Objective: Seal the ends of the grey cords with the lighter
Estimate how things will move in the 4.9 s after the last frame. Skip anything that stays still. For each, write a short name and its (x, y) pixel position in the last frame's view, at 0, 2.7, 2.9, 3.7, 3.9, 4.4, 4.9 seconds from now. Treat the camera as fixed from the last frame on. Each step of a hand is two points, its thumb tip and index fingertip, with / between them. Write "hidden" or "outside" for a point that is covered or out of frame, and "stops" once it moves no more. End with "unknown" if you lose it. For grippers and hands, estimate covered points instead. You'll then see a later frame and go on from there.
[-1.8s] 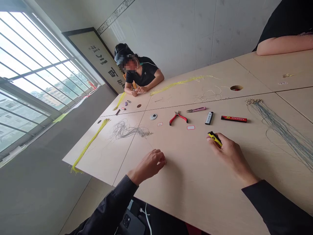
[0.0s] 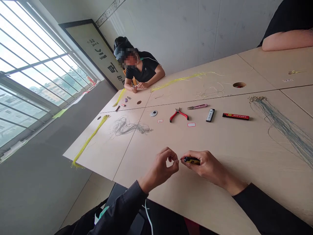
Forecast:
yellow and black lighter: (192, 161) hidden (212, 145) (214, 133) (217, 132) (217, 132) (214, 134)
single grey cord: (155, 150) (174, 147) (150, 149) (157, 151) stops
left hand: (177, 162)/(177, 164) (113, 148)/(112, 158) (114, 143)/(117, 141) (201, 132)/(204, 134) stops

